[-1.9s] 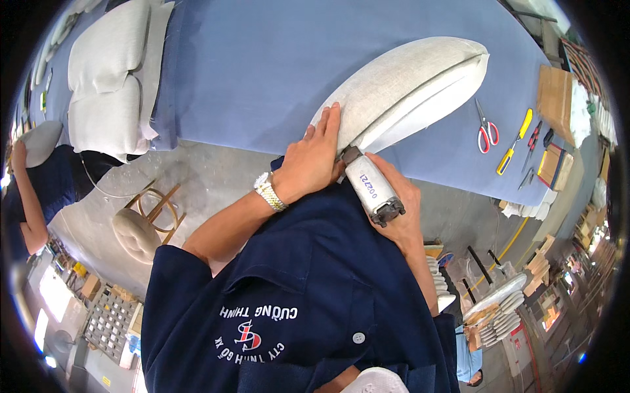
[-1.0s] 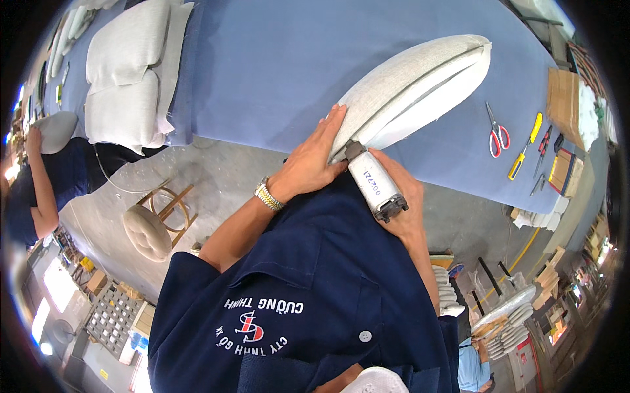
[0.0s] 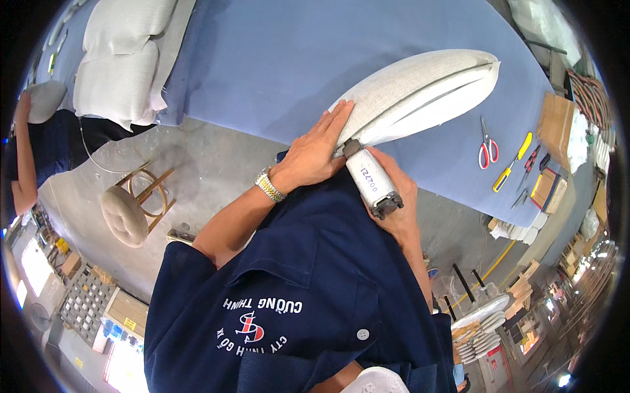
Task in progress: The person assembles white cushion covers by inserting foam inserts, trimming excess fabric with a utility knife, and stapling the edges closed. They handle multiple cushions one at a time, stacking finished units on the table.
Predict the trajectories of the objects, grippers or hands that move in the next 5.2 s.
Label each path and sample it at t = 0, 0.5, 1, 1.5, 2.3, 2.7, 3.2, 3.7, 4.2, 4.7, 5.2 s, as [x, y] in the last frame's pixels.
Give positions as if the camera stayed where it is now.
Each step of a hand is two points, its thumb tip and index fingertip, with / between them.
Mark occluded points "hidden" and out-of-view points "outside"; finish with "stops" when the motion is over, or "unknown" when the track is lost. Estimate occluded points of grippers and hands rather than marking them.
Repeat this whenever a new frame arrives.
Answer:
white fabric-covered cushion: [415, 96] [417, 98] [413, 82] [409, 95] [329, 55] [365, 70] [400, 79] [389, 110] [391, 117] [429, 120] [402, 106]
silver pneumatic staple gun: [372, 180] [366, 185] [434, 156] [444, 117] stops
yellow utility knife: [525, 145] [525, 145] [525, 145] [525, 145] [525, 145] [525, 145] [525, 145] [525, 145] [525, 145] [515, 133] [536, 114]
left hand: [345, 154]/[348, 101] [340, 160]/[350, 107] [350, 140]/[343, 88] [364, 152]/[359, 101] [284, 116]/[188, 77] [330, 117]/[308, 93] [387, 155]/[372, 112] [401, 185]/[387, 174] [377, 173]/[367, 162] [456, 67]/[460, 45] [395, 21]/[377, 12]
right hand: [363, 182]/[369, 148] [356, 196]/[365, 155] [419, 158]/[436, 142] [439, 71]/[447, 69] [430, 71]/[399, 16] [368, 60]/[358, 36] [381, 87]/[377, 73] [367, 164]/[365, 145] [470, 122]/[474, 115] [505, 136]/[511, 144] [520, 105]/[522, 100]

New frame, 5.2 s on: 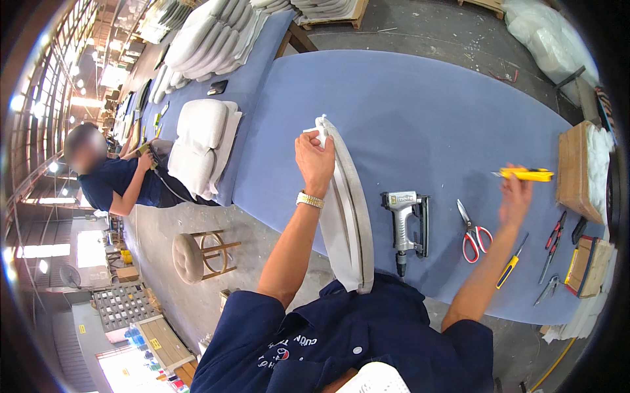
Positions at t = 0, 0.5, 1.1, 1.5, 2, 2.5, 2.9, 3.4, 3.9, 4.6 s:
yellow utility knife: [526, 175] [382, 141] [352, 142] [349, 145] [346, 144] [351, 150] [351, 153] [347, 148] [354, 162] [376, 247]
left hand: [330, 138]/[318, 135] [321, 129]/[320, 137] [321, 128]/[321, 137] [323, 128]/[323, 135] [324, 127]/[326, 134] [325, 125]/[324, 133] [322, 125]/[321, 133] [321, 125]/[320, 132] [317, 123]/[314, 130] [316, 110]/[311, 120]
right hand: [513, 174]/[517, 166] [367, 130]/[362, 120] [337, 135]/[337, 124] [337, 136]/[334, 125] [337, 132]/[336, 126] [337, 137]/[336, 129] [337, 138]/[336, 130] [333, 137]/[332, 129] [339, 149]/[337, 141] [361, 217]/[360, 208]

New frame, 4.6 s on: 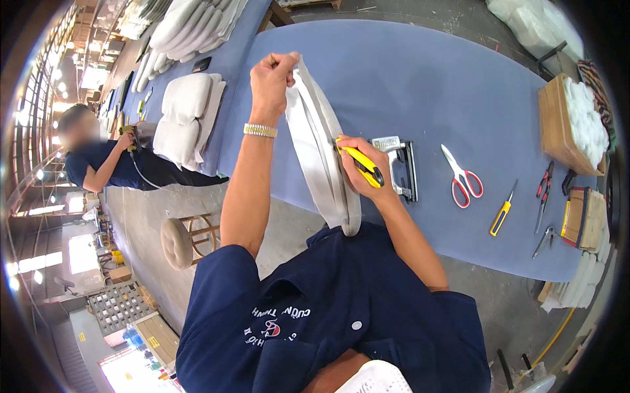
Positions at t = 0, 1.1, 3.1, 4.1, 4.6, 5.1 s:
white fabric-covered cushion: [321, 147] [327, 150] [326, 163] [337, 155] [325, 154] [322, 154]
yellow utility knife: [362, 165] [367, 201] [369, 234] [380, 250] [376, 249] [372, 247]
thin white fabric strip: hidden [356, 140] [351, 159] [357, 151] [364, 160] [361, 172]
left hand: [296, 55]/[292, 65] [347, 141]/[339, 140] [357, 130]/[349, 140] [356, 122]/[351, 132] [352, 154]/[340, 154] [362, 196]/[352, 191]
right hand: [345, 154]/[343, 145] [356, 185]/[358, 168] [367, 214]/[366, 201] [374, 238]/[375, 227] [366, 237]/[366, 225] [363, 239]/[362, 224]

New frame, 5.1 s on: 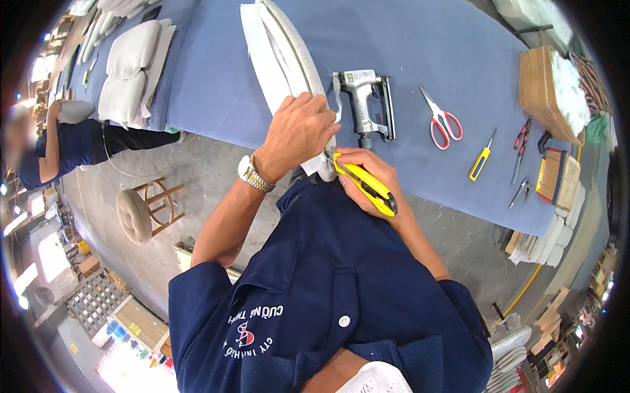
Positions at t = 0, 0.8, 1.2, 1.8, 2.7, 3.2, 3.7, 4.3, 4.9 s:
white fabric-covered cushion: [290, 84] [298, 79] [296, 83] [294, 84] [270, 91] [261, 110] stops
yellow utility knife: [365, 184] [373, 182] [371, 180] [359, 186] [462, 151] [467, 148] stops
thin white fabric strip: [337, 103] [341, 111] [332, 106] [328, 102] [305, 103] [262, 115] [293, 141] [205, 211] [265, 194]
left hand: [338, 130]/[327, 125] [334, 110]/[333, 126] [329, 107]/[328, 128] [325, 102]/[322, 130] [305, 105]/[297, 125] [261, 129]/[265, 133] [283, 159]/[280, 159] [199, 212]/[201, 205] [213, 236]/[217, 231]
right hand: [344, 179]/[342, 161] [352, 171]/[352, 155] [350, 167]/[351, 152] [342, 173]/[341, 160] [459, 143]/[467, 145] [323, 123]/[320, 97] [302, 146]/[301, 141] [221, 226]/[215, 214] [260, 197]/[261, 198]

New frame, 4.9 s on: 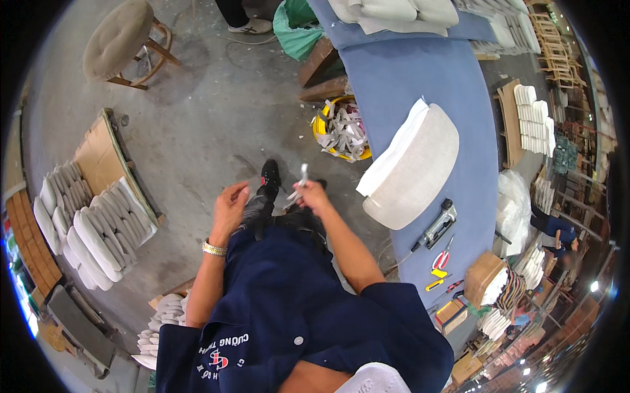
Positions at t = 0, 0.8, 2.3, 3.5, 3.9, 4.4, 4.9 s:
white fabric-covered cushion: [411, 165] [411, 165] [409, 162] [455, 202] [455, 201] [442, 191] [444, 189]
left hand: [247, 189]/[246, 184] [282, 175]/[281, 167] [367, 170]/[353, 168] [408, 189]/[412, 151] [404, 188]/[408, 164] [403, 190]/[406, 168] [403, 196]/[410, 172]
right hand: [297, 184]/[294, 184] [338, 207]/[335, 207] [431, 218]/[437, 217] [453, 204]/[459, 181] [468, 187]/[467, 184] [479, 193]/[475, 189] [505, 203]/[492, 197]

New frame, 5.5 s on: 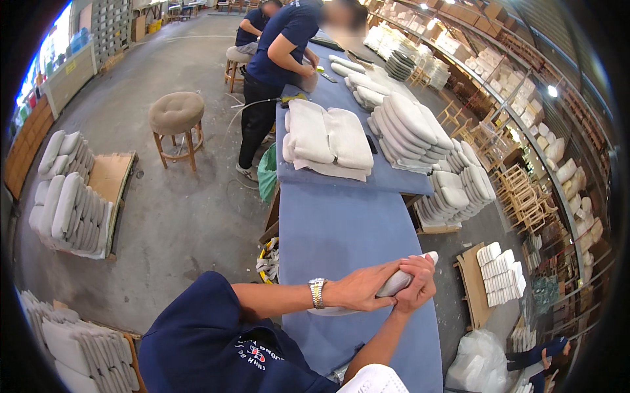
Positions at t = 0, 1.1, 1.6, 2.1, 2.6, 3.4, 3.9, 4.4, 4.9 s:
white fabric-covered cushion: [374, 290] [363, 295] [374, 267] [372, 268] [367, 269] [360, 249] [368, 256] stops
left hand: [393, 303]/[405, 261] [383, 333]/[409, 310] [415, 265]/[414, 246] [412, 268]/[398, 255] [405, 275]/[397, 262] [398, 241]/[394, 239] [406, 257]/[397, 255] stops
right hand: [426, 270]/[408, 268] [403, 273]/[397, 255] [428, 271]/[428, 256] [431, 256]/[415, 259] [428, 273]/[406, 266] outside outside outside outside

